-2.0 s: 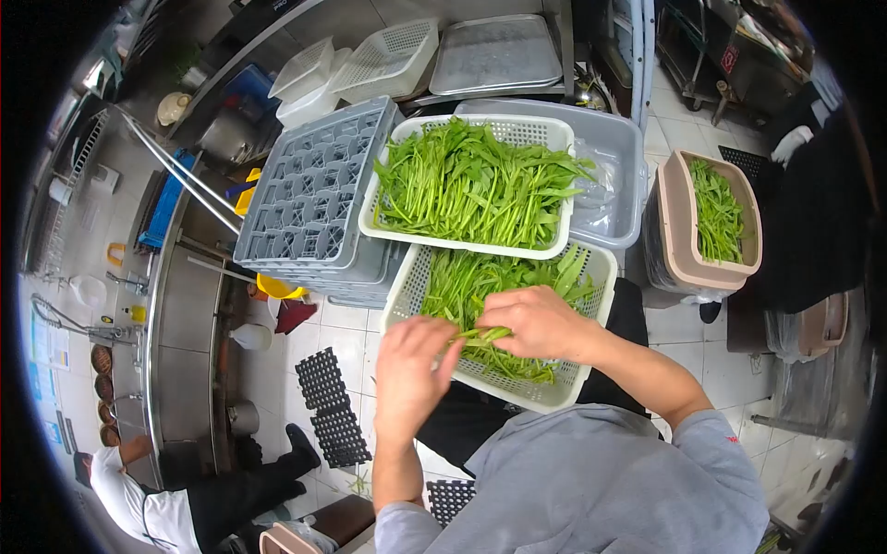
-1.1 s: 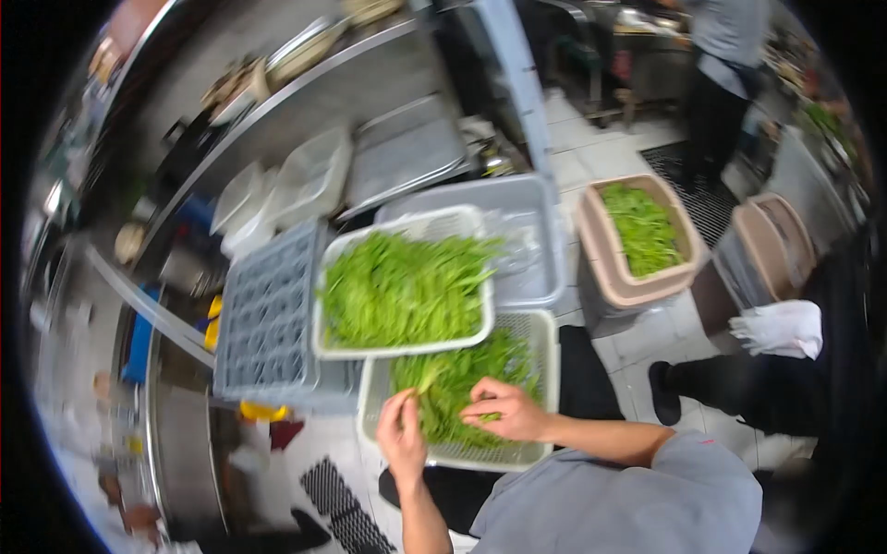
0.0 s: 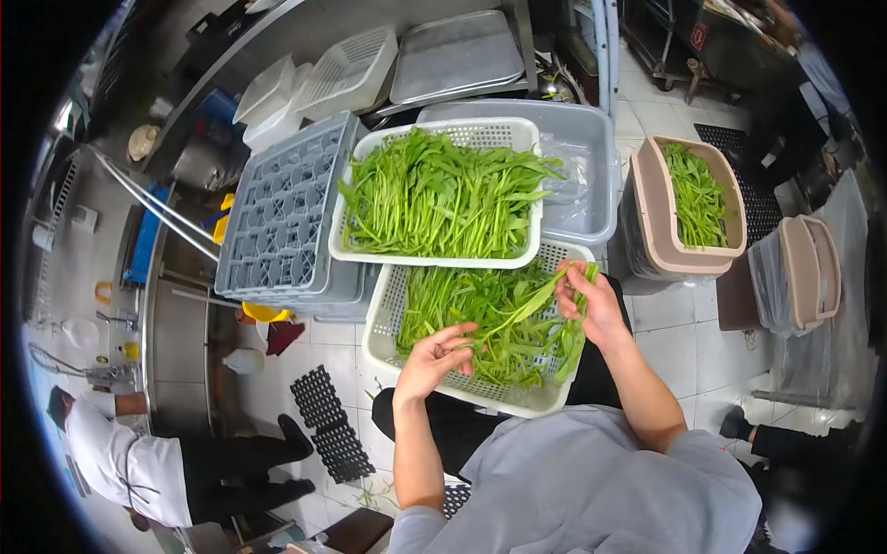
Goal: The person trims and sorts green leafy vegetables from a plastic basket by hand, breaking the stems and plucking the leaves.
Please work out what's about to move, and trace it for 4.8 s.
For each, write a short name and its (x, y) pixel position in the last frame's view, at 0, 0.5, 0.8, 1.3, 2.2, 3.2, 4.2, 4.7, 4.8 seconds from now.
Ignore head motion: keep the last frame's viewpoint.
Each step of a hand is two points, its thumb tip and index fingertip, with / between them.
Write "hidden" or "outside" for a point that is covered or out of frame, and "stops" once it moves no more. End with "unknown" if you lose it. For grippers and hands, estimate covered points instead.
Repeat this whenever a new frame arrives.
bunch of water spinach: (579, 302) (575, 306) (581, 306) (597, 303) (609, 308) (502, 319) (522, 347) (553, 335) (569, 327)
leafy water spinach stalk: (524, 309) (512, 318) (518, 317) (570, 301) hidden hidden hidden hidden hidden
leafy water spinach stalk: hidden hidden hidden hidden (490, 308) (457, 314) (479, 345) (520, 309) (543, 305)
left hand: (470, 351)/(473, 324) (450, 354)/(453, 332) (447, 351)/(449, 331) (495, 328)/(498, 319) (477, 314)/(473, 308) (433, 323)/(437, 308) (473, 356)/(469, 348) (514, 302)/(512, 295) (532, 279)/(532, 271)
right hand: (573, 267)/(561, 271) (572, 275)/(561, 278) (584, 274)/(573, 274) (609, 265)/(600, 266) (622, 261)/(606, 257) (473, 338)/(478, 319) (492, 363)/(489, 346) (524, 329)/(528, 313) (546, 319)/(553, 303)

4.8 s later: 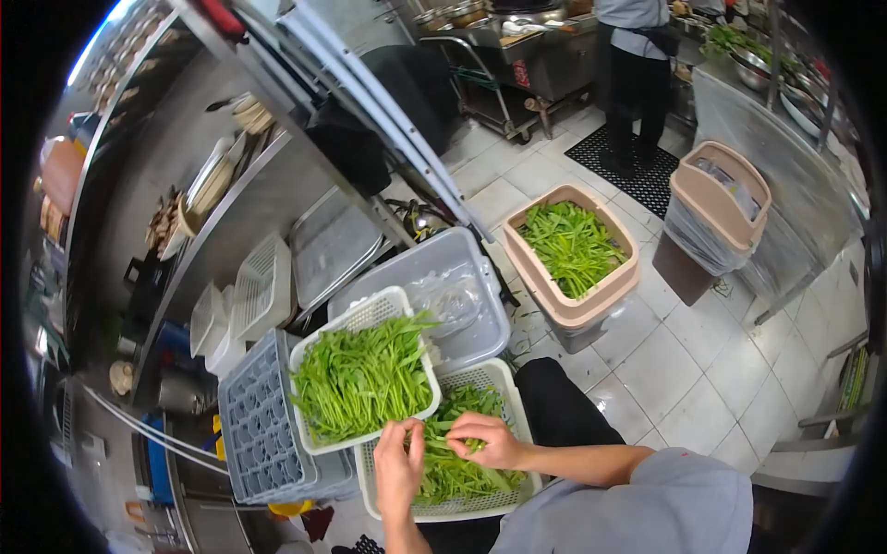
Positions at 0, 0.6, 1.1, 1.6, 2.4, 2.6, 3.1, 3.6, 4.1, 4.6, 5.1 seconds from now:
bunch of water spinach: (474, 445) (501, 415) (474, 404) (435, 433) (458, 416) (458, 419) (459, 422) (463, 423) (461, 423) (457, 427) (480, 410)
leafy water spinach stalk: (443, 440) (448, 432) (452, 426) (411, 441) (436, 440) (436, 441) (435, 445) (434, 444) (429, 443) (429, 446) (443, 421)
left hand: (418, 431)/(415, 425) (535, 261)/(519, 217) (428, 428)/(433, 417) (417, 451)/(421, 440) (423, 484)/(412, 472) (434, 472)/(424, 460) (436, 473)/(428, 461) (426, 473)/(425, 463) (422, 474)/(413, 462) (426, 476)/(421, 466) (379, 486)/(377, 481)
right hand: (453, 448)/(449, 436) (480, 403)/(479, 397) (453, 388)/(446, 384) (406, 420)/(408, 421) (426, 401)/(436, 403) (424, 404)/(436, 405) (425, 400)/(437, 406) (432, 403)/(440, 409) (432, 403)/(441, 409) (431, 408)/(436, 413) (464, 371)/(467, 382)

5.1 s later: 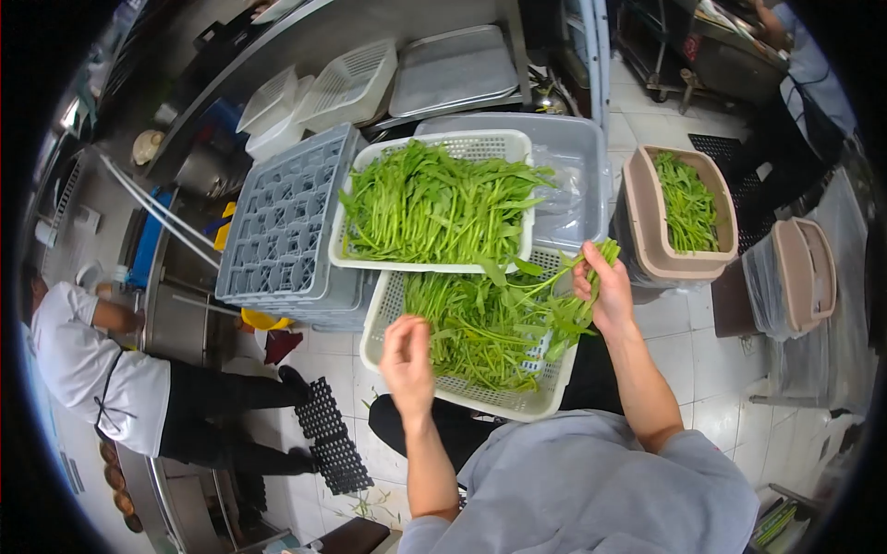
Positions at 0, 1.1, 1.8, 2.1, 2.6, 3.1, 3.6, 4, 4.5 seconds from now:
bunch of water spinach: (582, 294) (612, 311) (570, 328) (523, 320) (558, 298) (511, 319) (514, 328) (527, 340) (531, 334)
leafy water spinach stalk: hidden (490, 336) (470, 332) (479, 334) (429, 330) (466, 324) (468, 336) (477, 352) (479, 344)
left hand: (420, 329)/(420, 322) (482, 345)/(485, 338) (473, 338)/(460, 336) (485, 344)/(473, 336) (419, 332)/(419, 317) (471, 337)/(469, 327) (461, 347)/(461, 335) (474, 362)/(468, 352) (474, 356)/(472, 338)
right hand: (590, 244)/(584, 258) (617, 268)/(601, 261) (539, 321)/(535, 308) (488, 329)/(488, 310) (526, 292)/(533, 282) (471, 335)/(470, 315) (483, 350)/(477, 332) (494, 359)/(492, 342) (496, 352)/(496, 335)

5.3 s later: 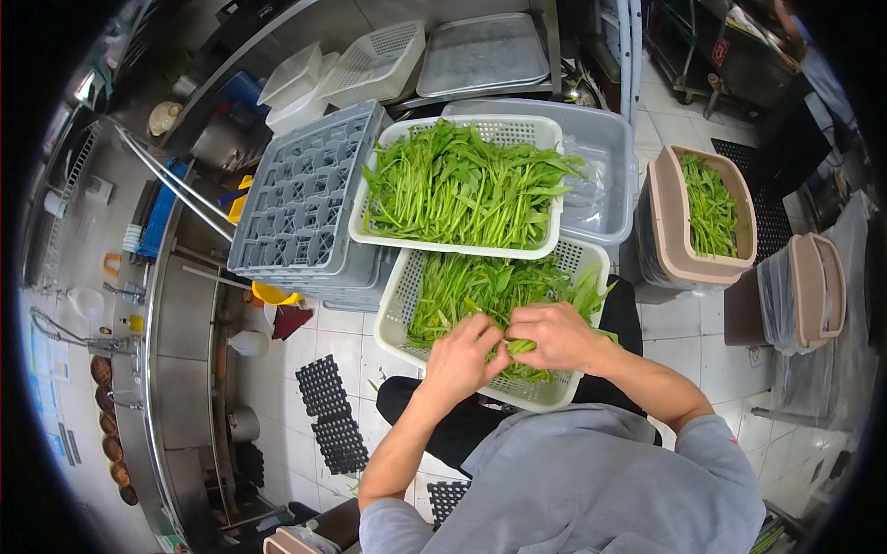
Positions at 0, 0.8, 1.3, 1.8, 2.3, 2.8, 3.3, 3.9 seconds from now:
bunch of water spinach: (549, 335) (604, 335) (606, 302) (582, 300) (587, 292) (588, 290) (582, 300) (726, 214)
leafy water spinach stalk: (504, 342) (550, 306) (578, 283) (545, 290) (542, 293) (542, 291) (542, 287) (503, 320)
left hand: (498, 345)/(498, 336) (718, 184)/(715, 131) (572, 294)/(569, 265) (543, 312)/(544, 307) (521, 305)/(529, 290) (524, 300)/(519, 283) (535, 303)/(529, 291) (498, 307)/(503, 301)
right hand: (520, 352)/(515, 339) (589, 299)/(585, 290) (597, 272)/(583, 268) (557, 277)/(559, 274) (561, 268)/(563, 270) (563, 268)/(565, 274) (552, 287)/(556, 285) (726, 177)/(734, 164)

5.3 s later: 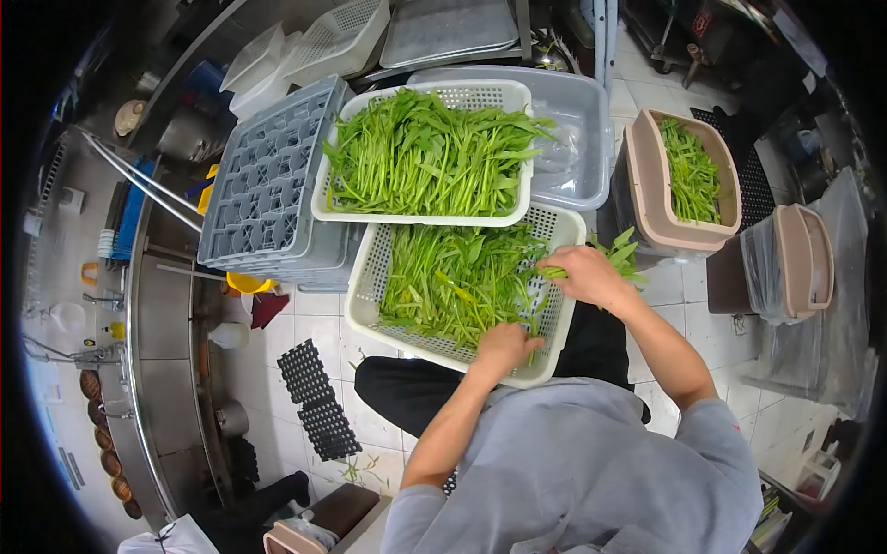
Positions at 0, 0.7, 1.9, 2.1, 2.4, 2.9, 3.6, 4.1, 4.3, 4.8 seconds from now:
bunch of water spinach: (593, 266) (528, 295) (541, 306) (545, 304) (546, 317) (660, 281) (675, 273) (634, 246) (599, 263) (551, 287)
leafy water spinach stalk: (527, 332) (434, 318) (482, 317) (485, 317) (488, 328) (640, 244) (653, 236) hidden hidden hidden
left hand: (535, 341)/(524, 338) (433, 311)/(427, 308) (476, 324)/(475, 314) (480, 328)/(479, 318) (486, 336)/(484, 325) (633, 189)/(646, 162) (582, 231)/(588, 218) (434, 317)/(429, 319) (423, 306)/(413, 304) (438, 311)/(428, 292)
right hand: (556, 284)/(542, 268) (482, 318)/(474, 303) (500, 329)/(496, 316) (502, 329)/(496, 316) (503, 339)/(501, 327) (675, 248)/(666, 246) (711, 237)/(699, 236) (671, 208)/(657, 207) (628, 211)/(610, 208) (553, 245)/(542, 252)

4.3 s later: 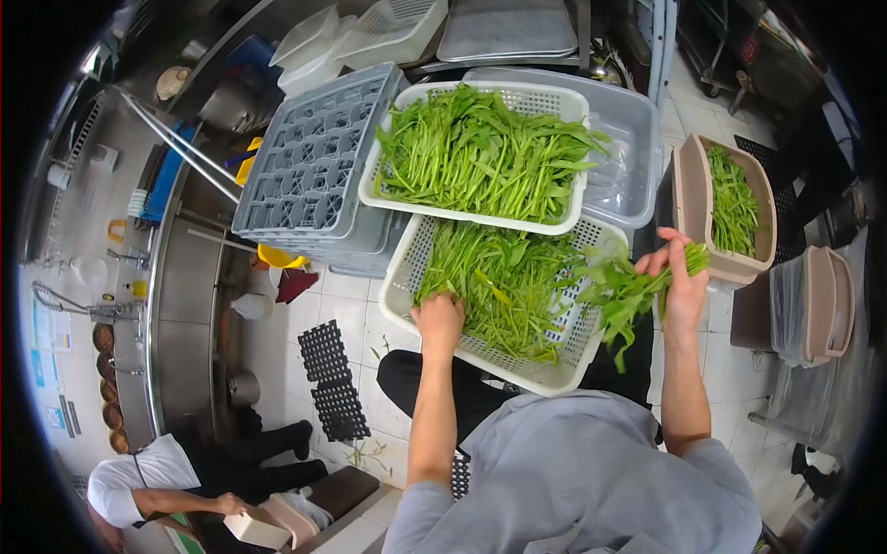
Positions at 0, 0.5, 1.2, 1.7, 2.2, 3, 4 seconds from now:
bunch of water spinach: (643, 284) (590, 300) (582, 297) (559, 300) (566, 318) (589, 320) (610, 273)
leafy water spinach stalk: hidden (466, 284) (491, 281) (502, 300) (513, 310) hidden hidden
left hand: (460, 303)/(450, 300) (474, 309)/(466, 290) (465, 305)/(461, 292) (491, 310)/(491, 300) (506, 318)/(507, 310) (771, 234)/(786, 192) (488, 315)/(484, 306)
right hand: (677, 237)/(659, 231) (598, 259)/(585, 265) (546, 291)/(538, 273) (521, 316)/(513, 298) (520, 328)/(524, 315) (577, 288)/(572, 277) (642, 235)/(627, 235)

